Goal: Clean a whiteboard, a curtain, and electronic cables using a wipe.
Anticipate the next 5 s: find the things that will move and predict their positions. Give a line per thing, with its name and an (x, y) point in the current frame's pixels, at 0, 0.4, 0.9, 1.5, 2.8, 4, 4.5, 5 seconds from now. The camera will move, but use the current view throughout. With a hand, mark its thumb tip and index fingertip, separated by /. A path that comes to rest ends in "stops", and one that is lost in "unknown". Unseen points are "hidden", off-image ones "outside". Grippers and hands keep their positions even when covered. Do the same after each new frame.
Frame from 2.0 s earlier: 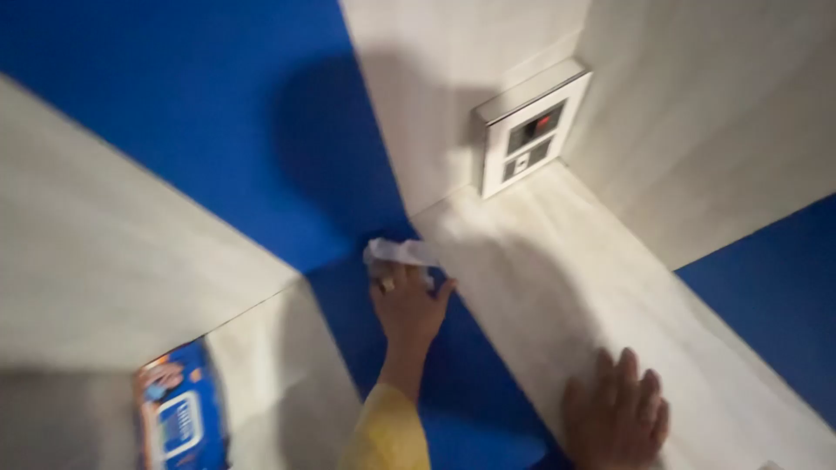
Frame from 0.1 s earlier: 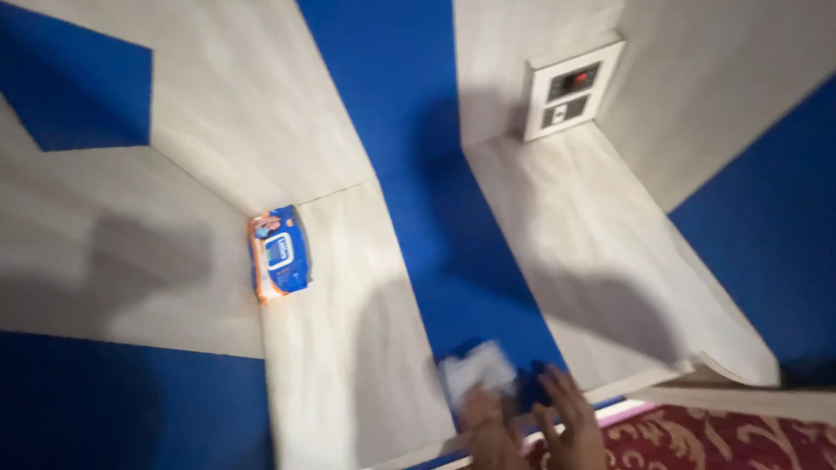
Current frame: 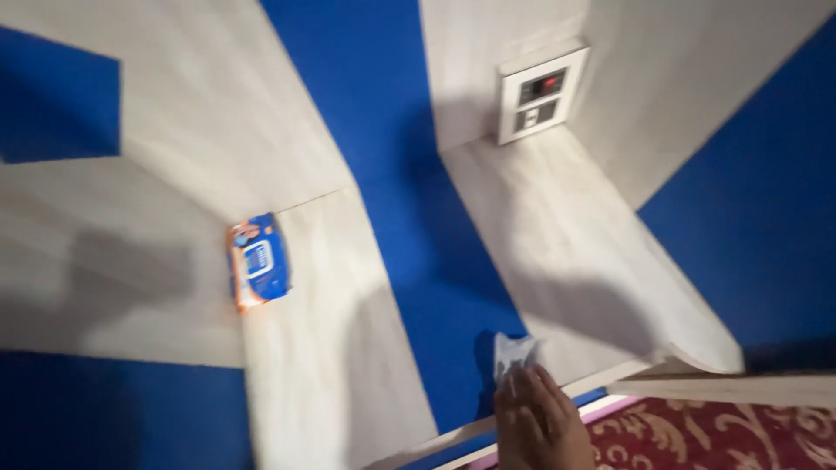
white wet wipe: (516, 352) (580, 380) (633, 327) (552, 346) (690, 384) hidden (449, 418) (622, 401)
left hand: outside/(531, 452) (543, 434)/(541, 406) (573, 357)/(526, 313) (546, 380)/(531, 341) outside (522, 441)/(531, 421) (529, 421)/(522, 401) (518, 463)/(515, 419)
right hand: (524, 409)/(530, 373) (581, 389)/(585, 380) (621, 339)/(631, 332) (541, 343)/(552, 335) (653, 400)/(637, 391) unknown

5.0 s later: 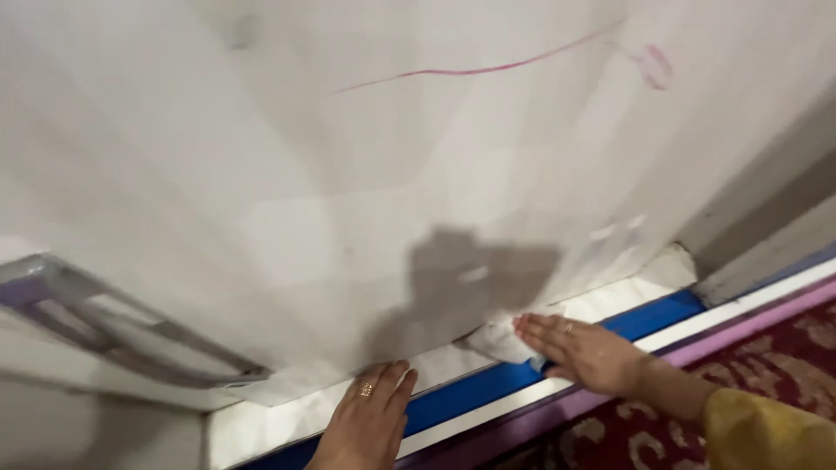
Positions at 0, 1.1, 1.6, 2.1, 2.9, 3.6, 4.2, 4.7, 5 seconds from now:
white wet wipe: (507, 342) (642, 276) (629, 307) (598, 314) (607, 274) (625, 269) (618, 261) (623, 276) (635, 264)
left hand: (406, 422)/(406, 373) (422, 393)/(437, 351) (433, 403)/(445, 354) (427, 399)/(439, 353) (427, 393)/(424, 360) (431, 400)/(430, 363) (425, 399)/(430, 362) (426, 394)/(431, 360) (432, 397)/(438, 362)
right hand: (540, 379)/(516, 328) (637, 313)/(638, 309) (547, 359)/(525, 352) (597, 315)/(593, 317) (609, 287)/(607, 282) (615, 279)/(609, 269) (622, 280)/(614, 275) (631, 292)/(609, 265) (634, 279)/(636, 266)

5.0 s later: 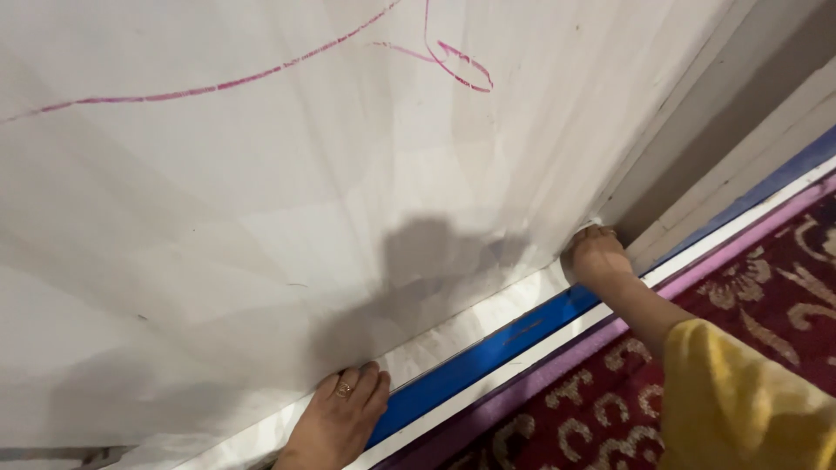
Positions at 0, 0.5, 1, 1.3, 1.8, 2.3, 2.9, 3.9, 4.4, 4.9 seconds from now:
white wet wipe: (579, 248) (577, 250) (487, 280) (398, 335) (272, 405) (287, 421) (383, 419) (586, 305) (581, 316) (602, 313)
left hand: (375, 410)/(379, 373) (373, 411)/(381, 370) (396, 423)/(386, 364) (377, 430)/(361, 379) outside/(301, 413) (358, 466)/(324, 417) (368, 446)/(340, 408) outside/(411, 409) outside/(417, 410) outside/(418, 409)
right hand: (582, 261)/(585, 248) (593, 262)/(587, 247) (496, 318)/(487, 285) (400, 377)/(392, 338) (313, 450)/(274, 413) (319, 452)/(319, 436) (432, 463)/(397, 435) (621, 335)/(591, 321) (593, 301)/(593, 303) (605, 300)/(609, 291)

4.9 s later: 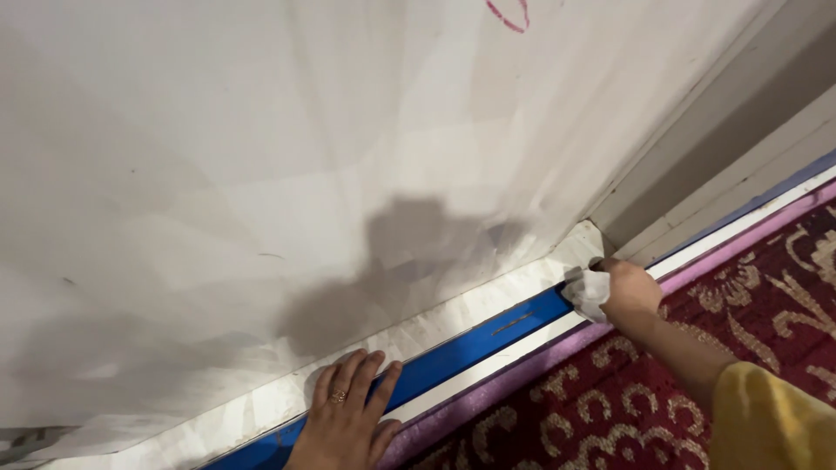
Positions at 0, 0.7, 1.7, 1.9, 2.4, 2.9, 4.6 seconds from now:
white wet wipe: (587, 291) (564, 295) (560, 253) (582, 256) (565, 286) (569, 292) hidden
left hand: (400, 423)/(393, 363) (399, 407)/(392, 353) (455, 355)/(455, 356) (456, 380)/(457, 382) (457, 377)/(460, 381) (450, 398)/(450, 396) outside
right hand: (591, 278)/(597, 270) (581, 255)/(577, 269) (587, 287)/(548, 270) (590, 275)/(584, 259) (575, 286)/(569, 285) (590, 307)/(576, 281) unknown

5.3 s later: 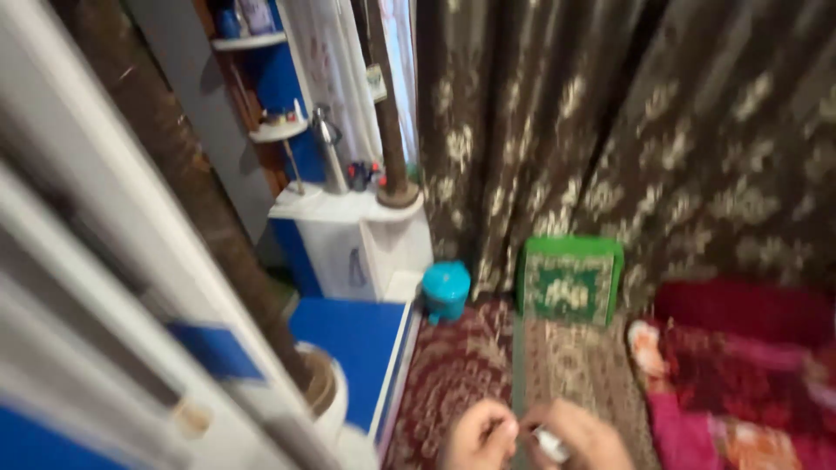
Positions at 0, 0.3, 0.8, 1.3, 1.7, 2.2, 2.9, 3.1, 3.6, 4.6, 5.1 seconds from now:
white wet wipe: (550, 445) (535, 288) (499, 201) (492, 102) (466, 73) (455, 54) (441, 38) (448, 36) (450, 38) (455, 46) (457, 54)
brown leaf-patterned curtain: (536, 137) (536, 137) (536, 137) (536, 137) (536, 137) (491, 1) outside outside outside outside outside
left hand: (512, 419)/(511, 425) (499, 297)/(500, 301) (472, 205)/(473, 207) (443, 126)/(443, 124) (442, 89)/(426, 84) (441, 51)/(418, 31) (441, 45)/(424, 26) (439, 47)/(439, 42) (438, 48)/(436, 42) (441, 60)/(443, 54) (436, 45)/(438, 43)
right hand: (536, 435)/(533, 414) (518, 291)/(517, 282) (480, 208)/(478, 200) (479, 101)/(477, 101) (459, 76)/(454, 64) (445, 54)/(448, 42) (443, 43)/(436, 21) (450, 42)/(443, 23) (449, 41)/(443, 25) (450, 50)/(445, 36) (446, 47)/(446, 40)

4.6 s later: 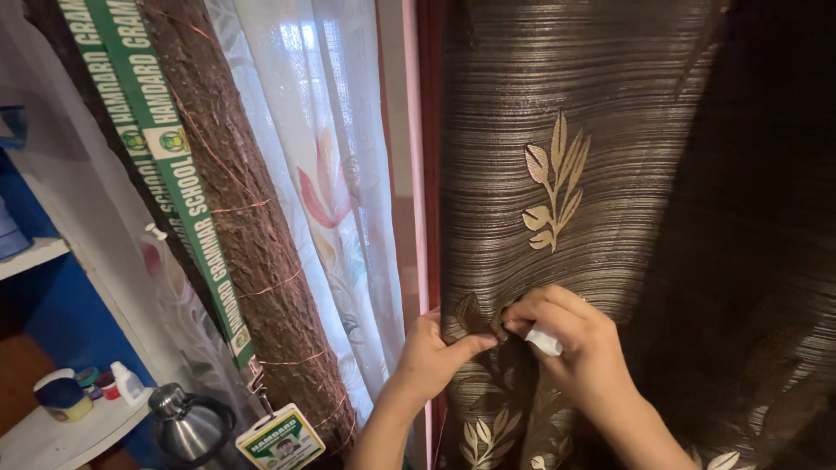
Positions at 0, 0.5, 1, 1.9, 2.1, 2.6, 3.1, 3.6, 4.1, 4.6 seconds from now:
white wet wipe: (543, 341) (558, 371) (530, 362) (542, 364) (545, 357) (544, 350) (540, 345) (527, 348) (530, 365) (522, 370)
brown leaf-patterned curtain: (627, 228) (623, 228) (620, 235) (626, 240) (627, 240) (630, 236) (622, 240) (611, 244) (603, 251) (543, 262)
left hand: (492, 341)/(493, 321) (487, 330)/(486, 312) (488, 323)/(486, 307) (485, 325)/(487, 315) (489, 328)/(488, 314) (493, 323)/(485, 307) (490, 327)/(487, 314) (490, 326)/(487, 317) (480, 335)/(472, 324) (467, 349)/(466, 334)
right hand: (526, 342)/(514, 317) (519, 343)/(519, 327) (515, 351)/(514, 320) (505, 337)/(507, 324) (505, 334)/(515, 321) (501, 334)/(511, 316) (500, 328)/(507, 323) (504, 335)/(510, 316) (505, 352)/(518, 338) (496, 349)/(503, 338)

